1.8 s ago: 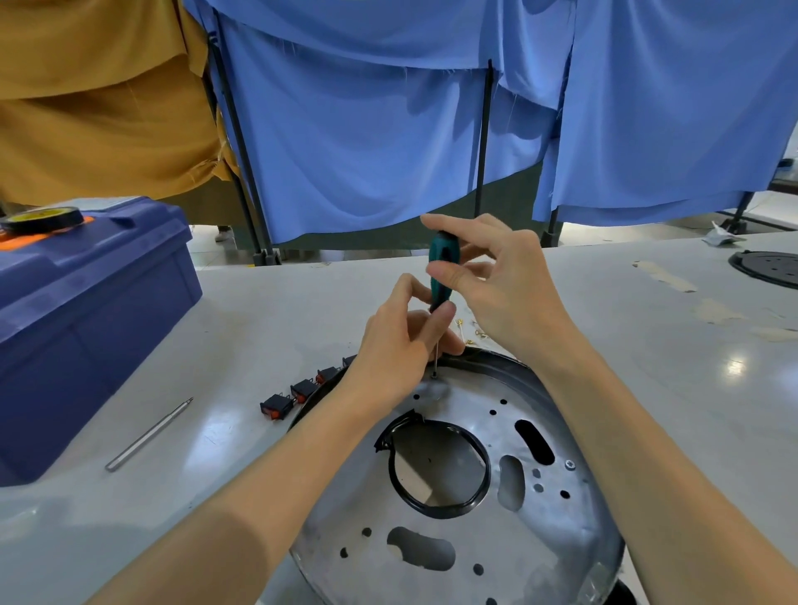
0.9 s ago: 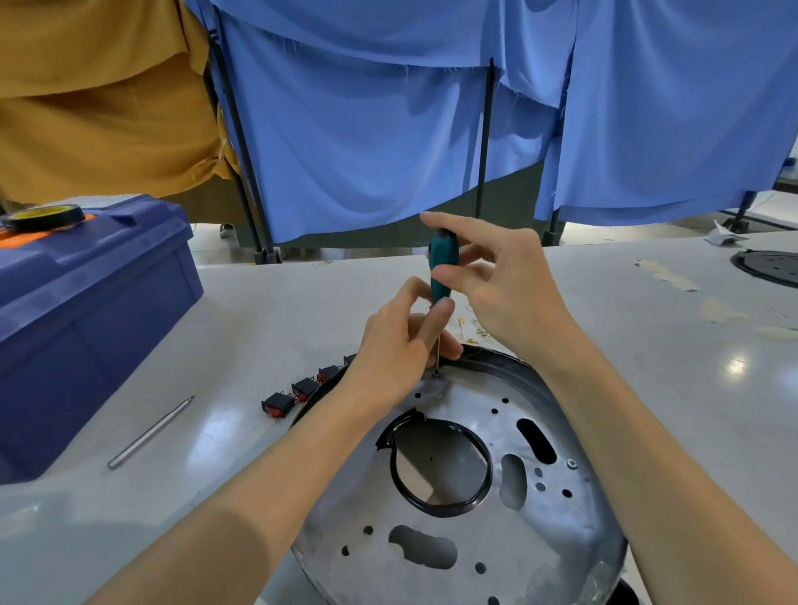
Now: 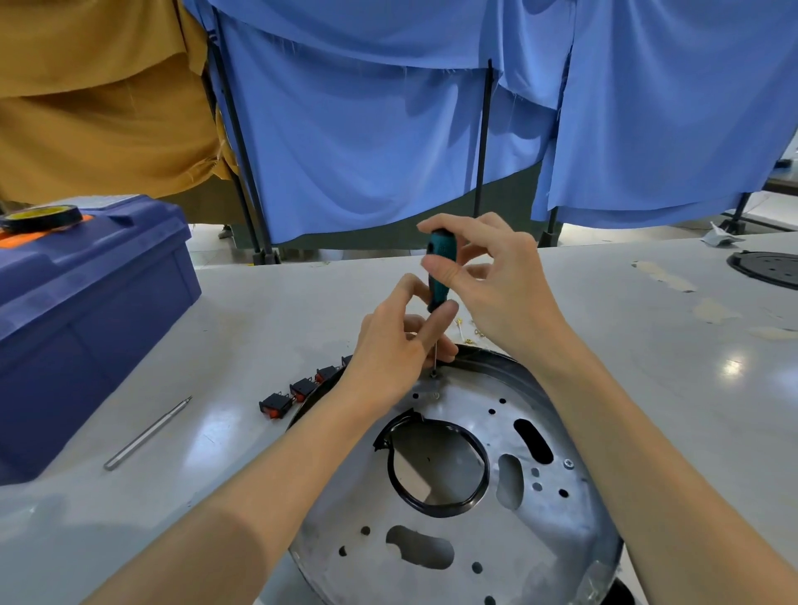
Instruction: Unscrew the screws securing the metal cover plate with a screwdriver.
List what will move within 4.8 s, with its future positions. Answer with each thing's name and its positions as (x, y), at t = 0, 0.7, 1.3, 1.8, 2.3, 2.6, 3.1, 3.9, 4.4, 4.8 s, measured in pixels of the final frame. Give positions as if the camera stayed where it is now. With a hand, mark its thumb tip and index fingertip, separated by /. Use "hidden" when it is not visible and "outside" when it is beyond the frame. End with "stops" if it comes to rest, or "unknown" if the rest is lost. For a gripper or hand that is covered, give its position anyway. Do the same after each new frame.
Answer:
teal-handled screwdriver: (439, 282) (436, 284) (437, 281) (440, 280) (437, 285) (444, 280) (440, 282) (442, 278) (485, 245) (463, 312)
left hand: (454, 298)/(442, 307) (453, 298)/(454, 278) (439, 294)/(450, 301) (438, 299)/(449, 301) (459, 304)/(442, 304) (447, 299)/(449, 299) (452, 298)/(442, 297) (438, 294)/(449, 298) (424, 339)/(431, 339) (418, 362)/(437, 355)
right hand: (428, 254)/(419, 219) (416, 257)/(412, 227) (440, 263)/(422, 214) (443, 251)/(420, 225) (416, 258)/(413, 226) (443, 251)/(425, 217) (422, 259)/(420, 213) (442, 259)/(430, 207) (491, 221)/(504, 158) (462, 326)/(452, 303)

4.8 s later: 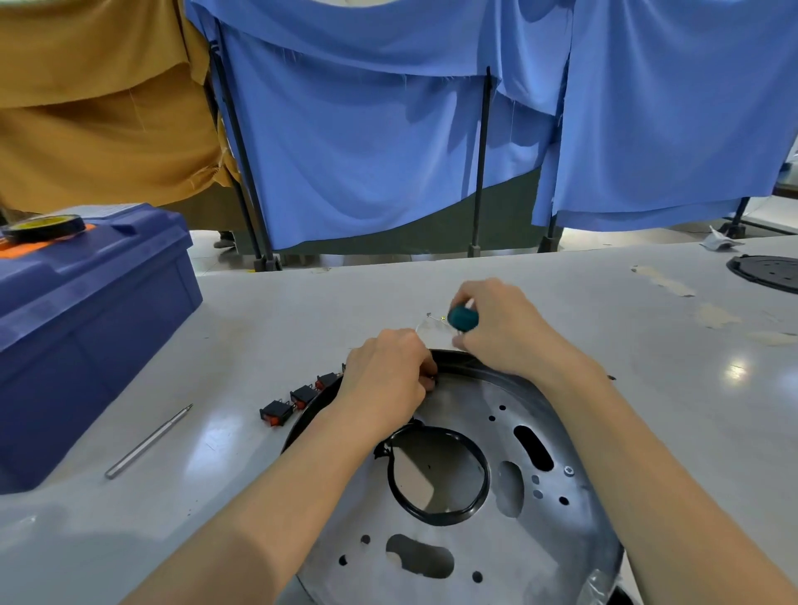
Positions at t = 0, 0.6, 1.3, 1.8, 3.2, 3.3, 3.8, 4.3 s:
teal-handled screwdriver: (463, 318) (465, 337) (465, 336) (464, 337) (465, 336) (465, 337) (467, 335) (464, 304)
left hand: (418, 369)/(437, 361) (417, 366)/(427, 354) (419, 363)/(433, 347) (400, 379)/(438, 352) (415, 372)/(445, 338) (415, 372)/(445, 339) (413, 342)/(427, 312) (430, 328)/(431, 327)
right hand: (461, 332)/(452, 310) (463, 352)/(454, 334) (463, 351)/(454, 335) (466, 352)/(456, 337) (466, 354)/(454, 334) (466, 353)/(454, 334) (457, 354)/(455, 334) (443, 338)/(454, 329)

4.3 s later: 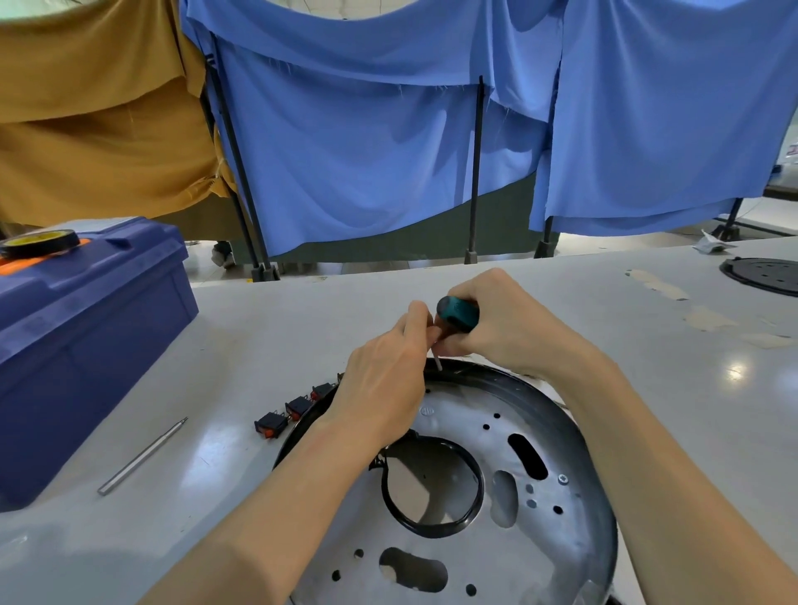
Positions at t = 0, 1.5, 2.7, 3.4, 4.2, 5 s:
teal-handled screwdriver: (456, 313) (525, 362) (528, 341) (524, 261) (460, 306) (420, 291)
round metal cover plate assembly: (446, 501) (439, 501) (438, 480) (435, 492) stops
long silver screw: (562, 479) (562, 479) (562, 479) (562, 479) (562, 479) (421, 386)
left hand: (423, 337)/(424, 336) (427, 367)/(402, 363) (408, 401)/(408, 350) (413, 403)/(391, 359) (417, 402)/(395, 354) (435, 310)/(439, 312)
right hand: (436, 348)/(447, 338) (511, 406)/(534, 392) (516, 381)/(526, 369) (547, 192)/(517, 240) (437, 272)/(455, 297) (407, 275)/(434, 228)

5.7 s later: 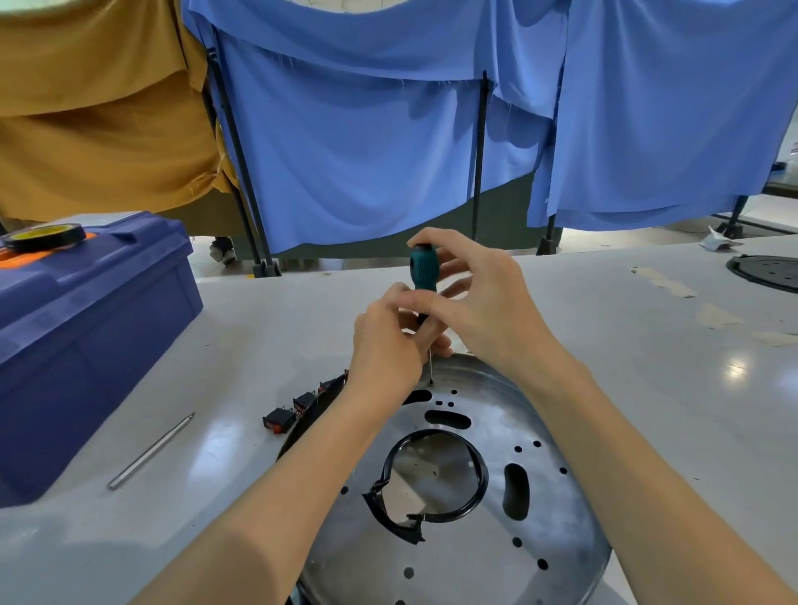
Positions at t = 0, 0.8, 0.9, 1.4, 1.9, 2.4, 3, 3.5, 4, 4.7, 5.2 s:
right hand: (401, 288)/(407, 245) (430, 279)/(412, 240) (400, 283)/(397, 245) (399, 284)/(392, 247) (406, 277)/(405, 239) (421, 279)/(405, 239) (423, 277)/(407, 239) (400, 287)/(396, 247) (411, 275)/(406, 244) stops

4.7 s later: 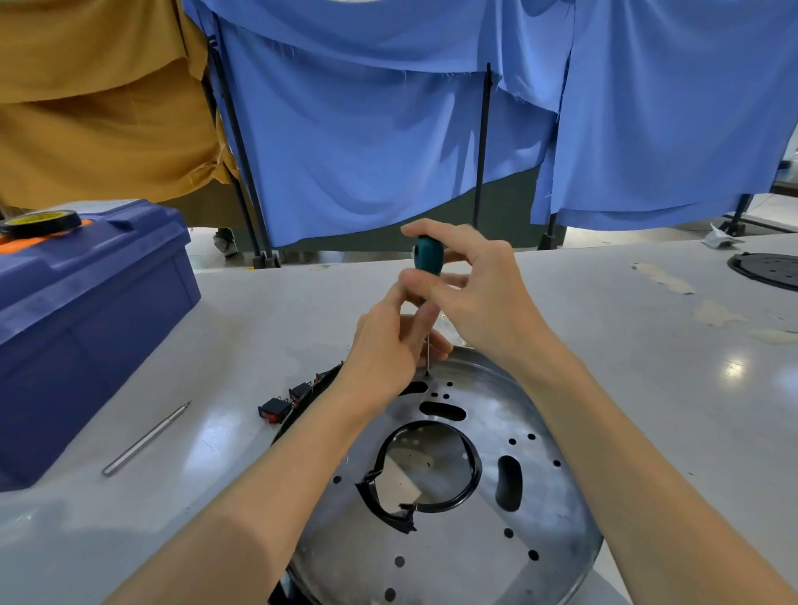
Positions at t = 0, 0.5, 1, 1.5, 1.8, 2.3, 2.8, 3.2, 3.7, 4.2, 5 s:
right hand: (409, 270)/(400, 229) (407, 266)/(400, 235) (420, 263)/(406, 221) (424, 271)/(400, 229) (414, 270)/(397, 226) (415, 264)/(400, 227) (415, 268)/(405, 228) (417, 264)/(407, 230) (428, 259)/(414, 219) (430, 264)/(410, 220) (419, 259)/(413, 219)

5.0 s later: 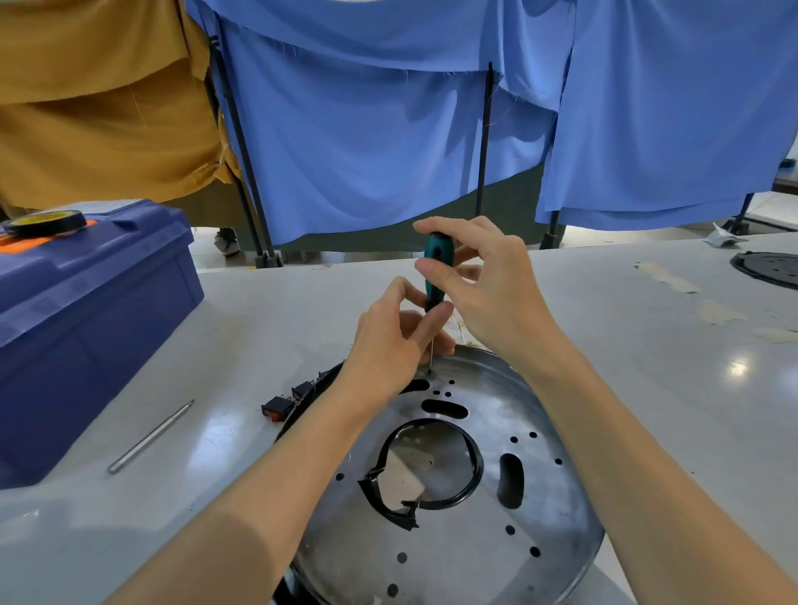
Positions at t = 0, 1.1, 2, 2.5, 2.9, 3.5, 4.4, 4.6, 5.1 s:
left hand: (445, 300)/(434, 311) (447, 302)/(434, 304) (445, 296)/(429, 313) (435, 293)/(441, 297) (433, 293)/(439, 297) (446, 302)/(433, 307) (436, 300)/(432, 305) stops
right hand: (421, 258)/(415, 218) (409, 260)/(409, 230) (426, 261)/(417, 214) (436, 267)/(412, 228) (433, 263)/(413, 222) (411, 265)/(412, 223) (434, 265)/(419, 218) (410, 263)/(411, 222) (425, 260)/(419, 212)

